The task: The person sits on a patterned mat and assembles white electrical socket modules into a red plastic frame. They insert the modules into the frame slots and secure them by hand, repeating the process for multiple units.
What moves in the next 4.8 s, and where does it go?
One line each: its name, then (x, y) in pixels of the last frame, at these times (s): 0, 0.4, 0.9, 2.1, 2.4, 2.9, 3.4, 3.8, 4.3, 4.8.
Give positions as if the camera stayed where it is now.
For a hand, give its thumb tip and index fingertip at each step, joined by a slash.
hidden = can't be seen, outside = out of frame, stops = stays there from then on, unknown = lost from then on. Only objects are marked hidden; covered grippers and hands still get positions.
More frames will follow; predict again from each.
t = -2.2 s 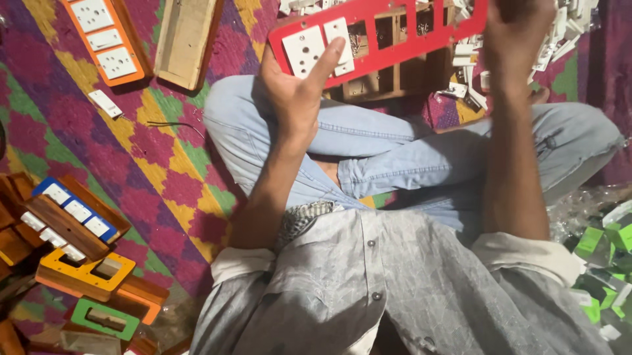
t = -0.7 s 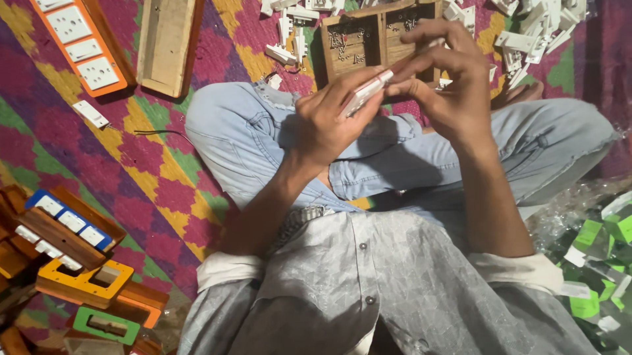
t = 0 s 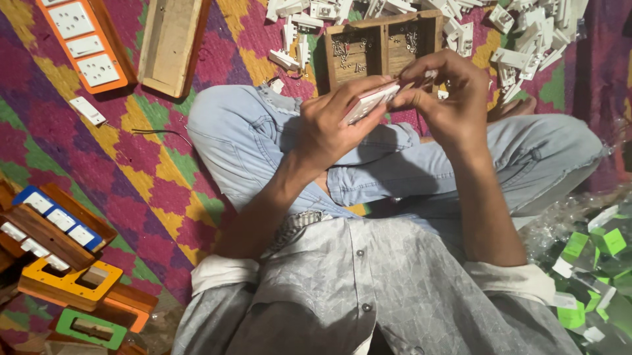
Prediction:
left hand: (387, 108)/(382, 78) (389, 112)/(378, 73) (388, 109)/(378, 73) (377, 98)/(361, 67) stops
right hand: (393, 95)/(409, 78) (392, 91)/(406, 75) (393, 90)/(404, 73) (390, 86)/(388, 73) (388, 92)/(387, 80) stops

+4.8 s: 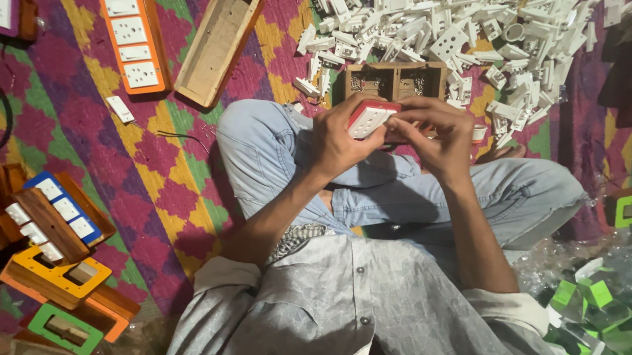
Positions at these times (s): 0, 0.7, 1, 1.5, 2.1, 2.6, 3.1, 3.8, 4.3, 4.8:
red switchboard frame with white socket and switch: (400, 118) (403, 117) (403, 120) (410, 128) (388, 166) (390, 159) (389, 159) (388, 154) (359, 70) (333, 76)
left hand: (385, 126)/(379, 101) (388, 124)/(376, 96) (389, 122)/(376, 95) (388, 125)/(376, 96) (369, 148)/(365, 124) (374, 143)/(369, 118) (377, 146)/(370, 120) (375, 139)/(371, 115) (335, 82)/(310, 61) (310, 77)/(290, 58)
right hand: (396, 123)/(397, 113) (393, 117)/(401, 105) (393, 113)/(402, 108) (394, 112)/(400, 109) (384, 148)/(384, 135) (381, 143)/(390, 126) (396, 141)/(387, 134) (384, 134)/(387, 125) (460, 87)/(462, 91) (404, 102)/(403, 97)

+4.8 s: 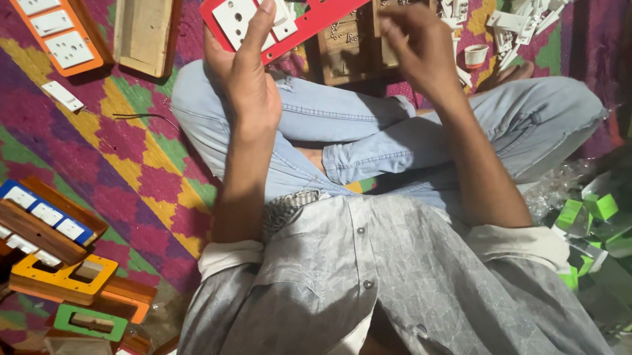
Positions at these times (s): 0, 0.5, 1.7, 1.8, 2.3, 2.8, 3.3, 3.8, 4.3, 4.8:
red switchboard frame with white socket and switch: (294, 8) (295, 10) (347, 3) (355, 10) (373, 35) (365, 43) (357, 42) (354, 46) (351, 49) (351, 51)
left hand: (266, 13)/outside (270, 15)/outside (322, 30)/(286, 4) (330, 36)/(296, 10) (351, 55)/(325, 23) (350, 64)/(331, 36) (338, 65)/(314, 40) stops
right hand: (385, 28)/(384, 22) (360, 46)/(358, 40) outside outside (366, 35)/(371, 31) (361, 50)/(370, 45) (353, 56)/(361, 51) (346, 59)/(359, 46) (349, 48)/(358, 30) (345, 52)/(354, 29)

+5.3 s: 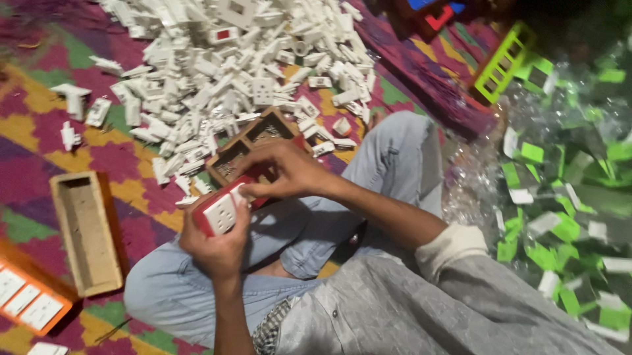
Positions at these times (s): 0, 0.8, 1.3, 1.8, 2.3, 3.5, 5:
red switchboard frame with white socket and switch: (247, 185) (270, 148) (283, 153) (170, 178) (171, 201) (163, 174) (221, 169)
left hand: (245, 199)/(216, 197) (264, 182)/(205, 163) (282, 193)/(244, 165) (182, 204)/(165, 188) (146, 226)/(183, 186) (150, 211)/(189, 168) (193, 195)/(231, 165)
right hand: (247, 192)/(240, 175) (289, 154)/(261, 133) (295, 168)/(269, 144) (302, 124)/(296, 111) (268, 173)/(260, 172) (263, 172)/(259, 162) (247, 176)/(244, 166)

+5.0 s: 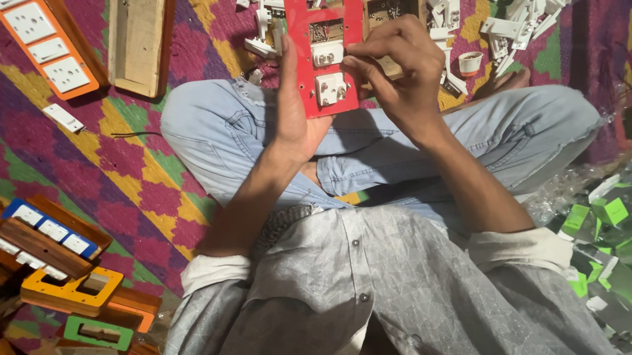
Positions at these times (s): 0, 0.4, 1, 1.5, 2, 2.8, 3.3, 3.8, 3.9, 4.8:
red switchboard frame with white socket and switch: (324, 30) (322, 28) (326, 31) (320, 32) (321, 31) (328, 34) (308, 28) (309, 30) (308, 29) (322, 36)
left hand: (279, 42)/(334, 32) (276, 45)/(333, 31) (281, 47)/(335, 32) (275, 47)/(327, 29) (277, 51)/(324, 26) (283, 55)/(328, 31) (261, 48)/(307, 29) (261, 46)/(310, 30) (262, 51)/(310, 31) (277, 56)/(317, 29)
right hand: (347, 59)/(355, 44) (349, 57)/(357, 45) (347, 59)/(362, 43) (348, 60)/(357, 44) (349, 55)/(356, 47) (340, 68)/(351, 43) (336, 71)/(345, 44) (338, 75)/(344, 47) (337, 79)/(342, 61) (335, 77)/(349, 51)

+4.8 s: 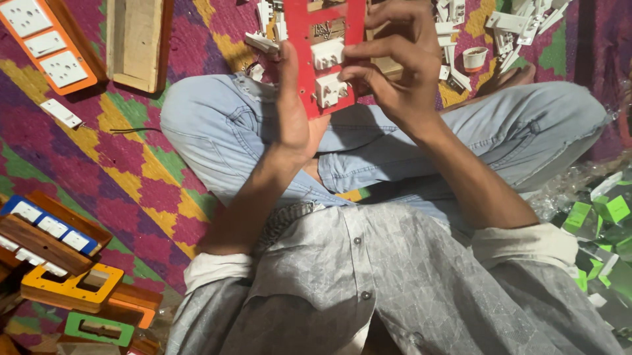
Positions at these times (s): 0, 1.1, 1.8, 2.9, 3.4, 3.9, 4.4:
red switchboard frame with white socket and switch: (325, 30) (325, 30) (324, 31) (272, 36) (284, 32) (284, 24) (297, 16)
left hand: (280, 50)/(320, 22) (287, 57)/(325, 31) (283, 52)/(326, 27) (230, 40)/(282, 24) (241, 41)/(291, 16) (242, 38)/(295, 12) (258, 36)/(305, 17)
right hand: (339, 72)/(353, 45) (349, 59)/(358, 39) (349, 52)/(350, 46) (350, 52)/(346, 46) (342, 50)/(339, 43) (342, 42)/(347, 32) (360, 34)/(364, 27)

